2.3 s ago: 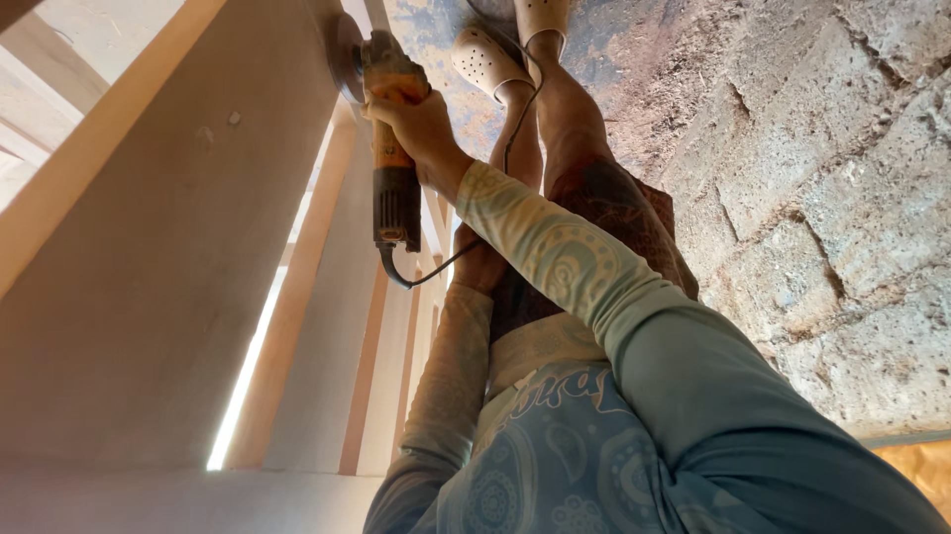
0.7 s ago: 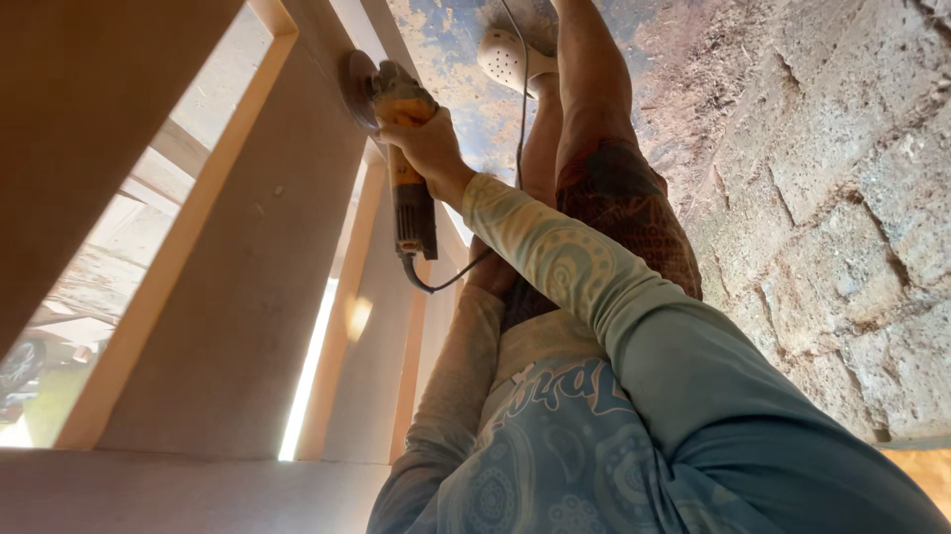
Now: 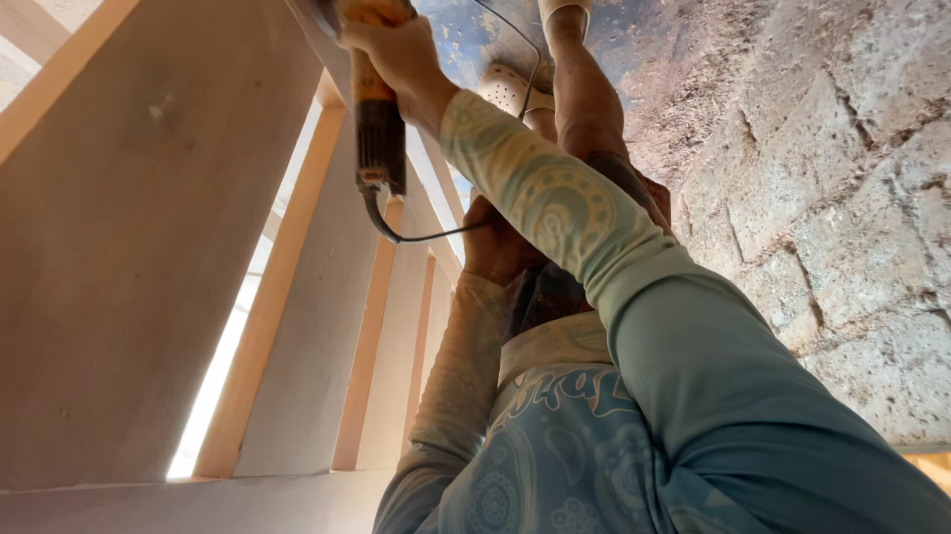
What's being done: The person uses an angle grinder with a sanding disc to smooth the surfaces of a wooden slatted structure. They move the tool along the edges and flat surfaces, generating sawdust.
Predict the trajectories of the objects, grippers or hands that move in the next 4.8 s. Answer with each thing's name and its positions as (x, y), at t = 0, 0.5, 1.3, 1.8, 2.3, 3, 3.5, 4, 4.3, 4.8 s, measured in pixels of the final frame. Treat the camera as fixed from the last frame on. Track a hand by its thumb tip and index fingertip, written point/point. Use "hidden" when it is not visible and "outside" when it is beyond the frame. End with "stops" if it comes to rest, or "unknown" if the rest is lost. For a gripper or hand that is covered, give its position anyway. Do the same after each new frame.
orange and black corded angle grinder: (374, 77) (401, 152) (434, 225) (417, 190) (335, 55) outside (351, 72) outside outside hidden
left hand: (492, 190)/(518, 176) (497, 229)/(515, 220) (497, 265)/(518, 262) (487, 238)/(508, 231) (469, 161)/(497, 145) (474, 110)/(496, 85) (479, 166)/(505, 154) (439, 18)/outside outside outside
right hand: (341, 39)/(355, 29) (376, 127)/(382, 113) (417, 211)/(426, 200) (395, 165)/(399, 152) (297, 8)/outside outside (312, 36)/(321, 18) outside outside unknown

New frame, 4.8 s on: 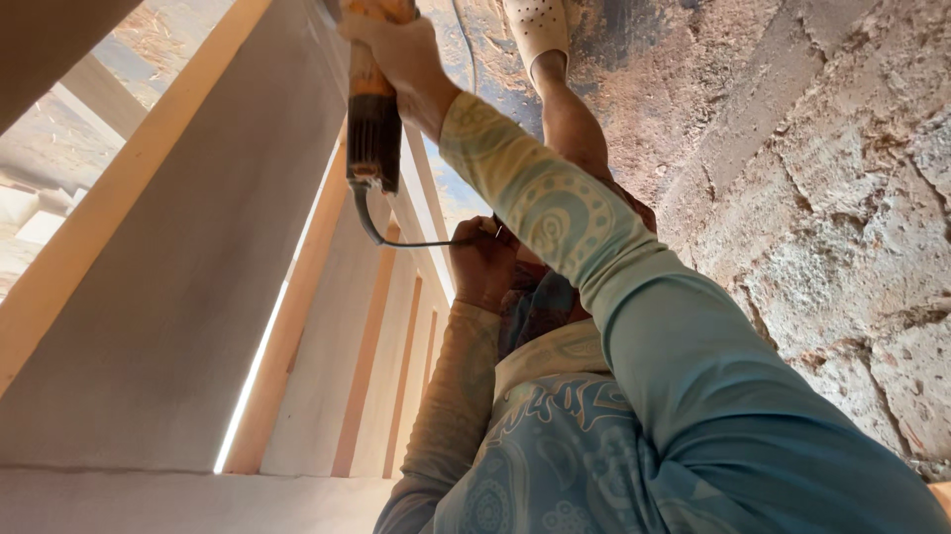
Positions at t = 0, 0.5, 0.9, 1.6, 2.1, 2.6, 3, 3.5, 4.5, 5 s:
orange and black corded angle grinder: (371, 71) (394, 136) (419, 230) (405, 168) (377, 78) outside (344, 25) outside (408, 175) (353, 3)
left hand: (474, 218)/(479, 226) (484, 263)/(491, 277) (488, 297)/(494, 301) (485, 251)/(494, 243) (472, 199)/(480, 208) (458, 152)/(466, 173) (475, 188)/(479, 195) (476, 198)/(478, 216) (488, 270)/(489, 277) (476, 188)/(479, 206)
right hand: (344, 31)/(354, 25) (367, 103)/(373, 88) (399, 210)/(403, 194) (389, 132)/(393, 124) (349, 34)/(362, 34) outside outside outside (386, 150)/(391, 143) outside

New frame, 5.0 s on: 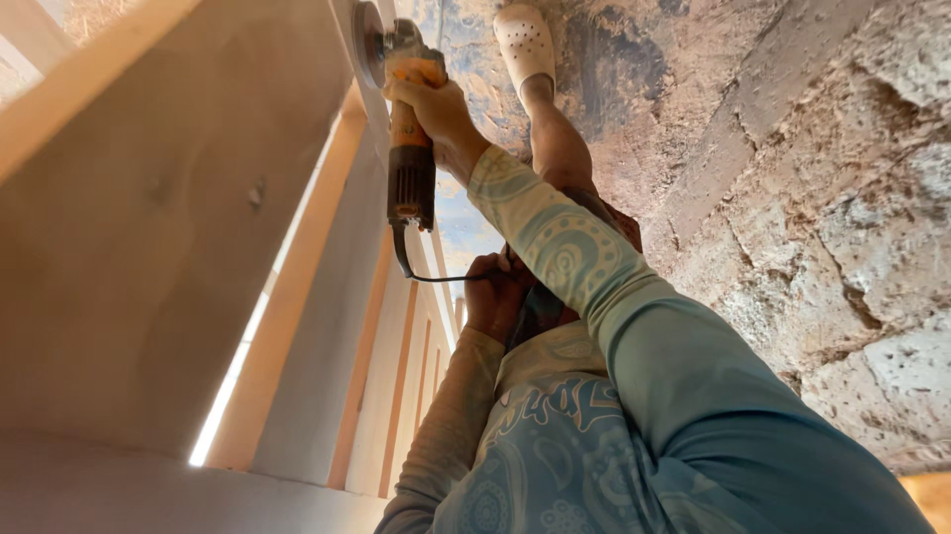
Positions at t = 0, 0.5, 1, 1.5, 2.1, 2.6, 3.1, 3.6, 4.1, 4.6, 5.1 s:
orange and black corded angle grinder: (410, 126) (387, 21) (400, 92) (428, 241) (578, 394) (601, 434) (575, 411) (570, 446) (531, 460) (528, 450) (536, 443)
left hand: (495, 257)/(498, 271) (486, 227)/(492, 241) (489, 259)/(497, 274) (498, 324)/(506, 335) (559, 411)/(549, 377) (622, 469)/(613, 432) (609, 452)/(600, 408) (595, 463)/(595, 435) (563, 471)/(555, 442) (558, 464)/(550, 435) (562, 468)/(560, 435)
right hand: (388, 91)/(393, 80) outside (374, 49)/(380, 43) (411, 223)/(416, 211) (567, 398)/(569, 388) (590, 417)/(596, 406) (556, 394)/(559, 383) (540, 437)/(542, 426) (519, 460)/(521, 449) (521, 454)/(525, 444) (517, 440)/(522, 433)

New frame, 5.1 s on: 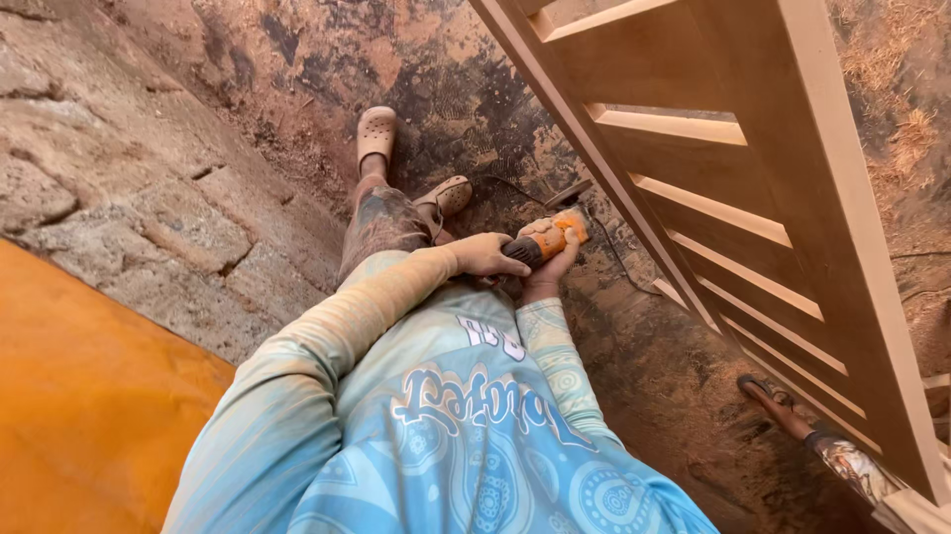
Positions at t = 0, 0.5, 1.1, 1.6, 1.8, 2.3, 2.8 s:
orange and black corded angle grinder: (545, 239) (471, 151) outside outside outside (462, 40) outside
left hand: (526, 275)/(516, 259) (422, 185)/(452, 164) (345, 18)/(364, 30) outside outside (456, 30)/(446, 50) outside
right hand: (574, 228)/(554, 221) (495, 132)/(481, 140) outside outside outside (462, 22)/(465, 28) outside

